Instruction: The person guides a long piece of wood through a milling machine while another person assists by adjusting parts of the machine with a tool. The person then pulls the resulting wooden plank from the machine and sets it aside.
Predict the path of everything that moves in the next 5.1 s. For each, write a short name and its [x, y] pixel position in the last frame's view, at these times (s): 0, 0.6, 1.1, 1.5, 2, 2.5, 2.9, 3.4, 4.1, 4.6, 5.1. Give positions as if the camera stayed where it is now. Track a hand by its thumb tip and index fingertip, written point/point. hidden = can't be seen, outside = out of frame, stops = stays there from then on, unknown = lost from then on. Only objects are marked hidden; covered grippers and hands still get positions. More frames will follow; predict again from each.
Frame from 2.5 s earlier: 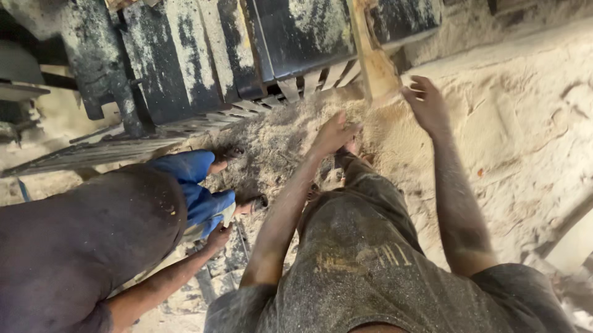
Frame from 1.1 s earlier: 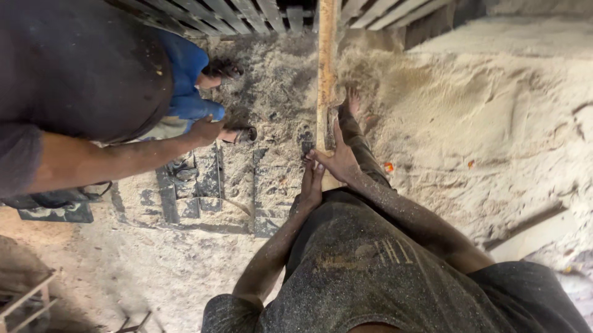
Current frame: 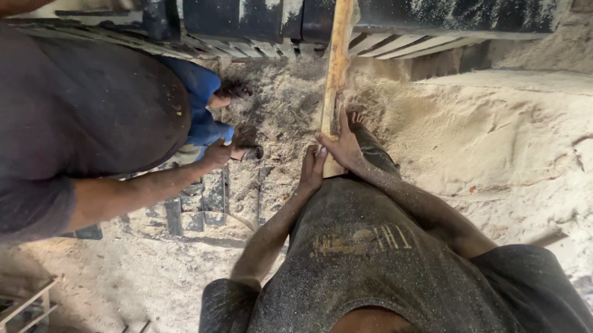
rough-edged wooden slab: [336, 83] [334, 81] [329, 81] [336, 54] [339, 35] [335, 31] [335, 23] [331, 5] outside outside outside
left hand: [323, 150]/[323, 148] [329, 145]/[332, 140] [328, 159]/[326, 143] [332, 134]/[332, 122] [337, 99]/[335, 99] [324, 110]/[319, 93] [325, 106]/[319, 90] [325, 71]/[317, 54] outside [337, 121]/[328, 116] [360, 112]/[358, 108]
right hand: [319, 135]/[347, 111] [331, 127]/[346, 112] [328, 144]/[342, 119] [333, 117]/[346, 94] [339, 75]/[352, 58] [349, 68]/[349, 58] [355, 59]/[351, 50] [358, 17]/outside [395, 20]/[406, 1] outside [474, 10]/[482, 12]

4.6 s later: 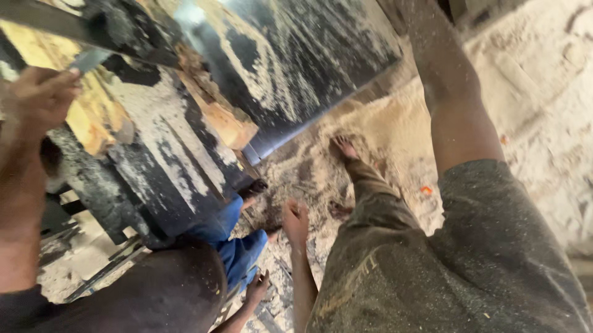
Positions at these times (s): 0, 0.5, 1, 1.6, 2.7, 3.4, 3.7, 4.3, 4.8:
narrow pale wooden plank: hidden [322, 52] [316, 152] [283, 198] [265, 190] [239, 121] [237, 132] [262, 184] [266, 186]
left hand: [303, 203]/[296, 204] [316, 183]/[315, 179] [343, 208]/[318, 195] [332, 246]/[300, 233] [319, 233]/[287, 226] [314, 217]/[301, 204] [318, 214]/[302, 202] [324, 231]/[298, 216] [326, 230]/[300, 217]
right hand: [330, 27]/[337, 14] [327, 77]/[335, 71] [307, 175]/[318, 148] [293, 232]/[294, 200] [269, 215]/[278, 190] [279, 196]/[284, 167] [280, 203]/[284, 175] [280, 218]/[281, 189] [283, 218]/[284, 187]

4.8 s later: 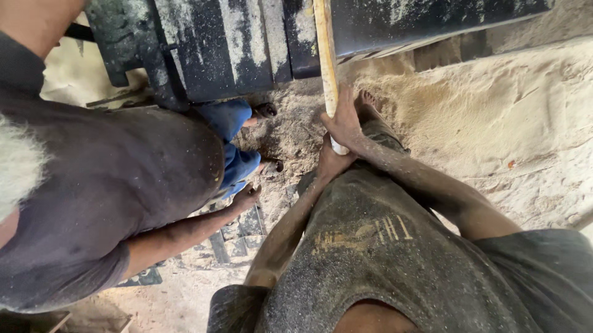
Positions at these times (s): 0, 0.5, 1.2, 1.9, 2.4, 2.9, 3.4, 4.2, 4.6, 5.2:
narrow pale wooden plank: [328, 72] [332, 69] [334, 43] outside outside outside outside outside stops
left hand: [360, 151]/[338, 127] [357, 158]/[335, 133] [352, 136]/[336, 117] [349, 76]/[325, 60] [337, 45]/[326, 33] [331, 30]/[315, 11] [323, 22]/[310, 6] [409, 116]/[412, 106] [348, 152]/[346, 139] [369, 130]/[361, 120]
right hand: [324, 116]/[345, 85] [326, 118]/[348, 87] [317, 83]/[341, 58] [314, 34]/[344, 6] [320, 18]/outside [333, 7]/outside [324, 20]/[337, 4] outside outside outside

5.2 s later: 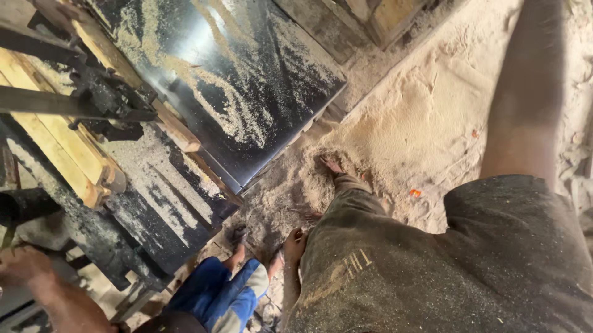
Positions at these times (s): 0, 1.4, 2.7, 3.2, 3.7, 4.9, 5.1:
thick bark-covered timber: hidden [409, 21] [319, 96] [322, 106] stops
thin dark bark offcut: hidden hidden hidden hidden hidden [141, 169] [194, 150]
left hand: [308, 227]/[301, 220] [339, 121]/[339, 109] unknown
right hand: [481, 14]/outside [382, 65]/[400, 27] [297, 160]/[295, 137] [236, 165]/[238, 136] [252, 174]/[258, 154] [243, 160]/[240, 154] [220, 152]/[216, 144]

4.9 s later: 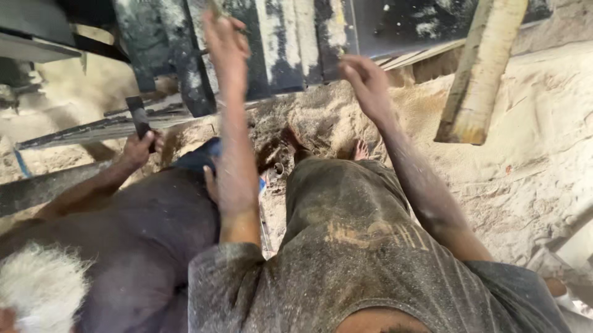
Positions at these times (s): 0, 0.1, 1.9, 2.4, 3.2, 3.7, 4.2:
thin dark bark offcut: [215, 9] [298, 24] hidden [383, 43] hidden hidden [260, 71]
left hand: [226, 23]/[218, 6] [294, 53]/[284, 39] [296, 153]/[290, 145] [321, 149]/[318, 137] [318, 152]/[309, 140] [306, 155]/[296, 146] [282, 124]/[279, 110]
right hand: [348, 71]/[344, 61] [335, 46]/[331, 32] unknown

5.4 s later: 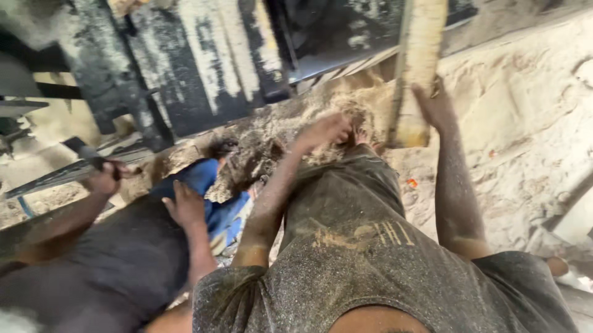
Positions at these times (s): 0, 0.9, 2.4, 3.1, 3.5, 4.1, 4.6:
thick bark-covered timber: [419, 69] [350, 105] [321, 128] [330, 148] [330, 147] [312, 120] [317, 108]
left hand: [352, 125]/[352, 117] [353, 175]/[339, 169] [327, 182]/[318, 171] [339, 199]/[327, 184] [337, 196]/[323, 181] [313, 157]/[310, 146] [326, 152]/[317, 152]
right hand: [418, 88]/[439, 71] [351, 157]/[355, 146] [326, 158]/[339, 137] [338, 177]/[348, 153] [335, 175]/[344, 150] [313, 133]/[325, 111] [333, 128]/[336, 110]

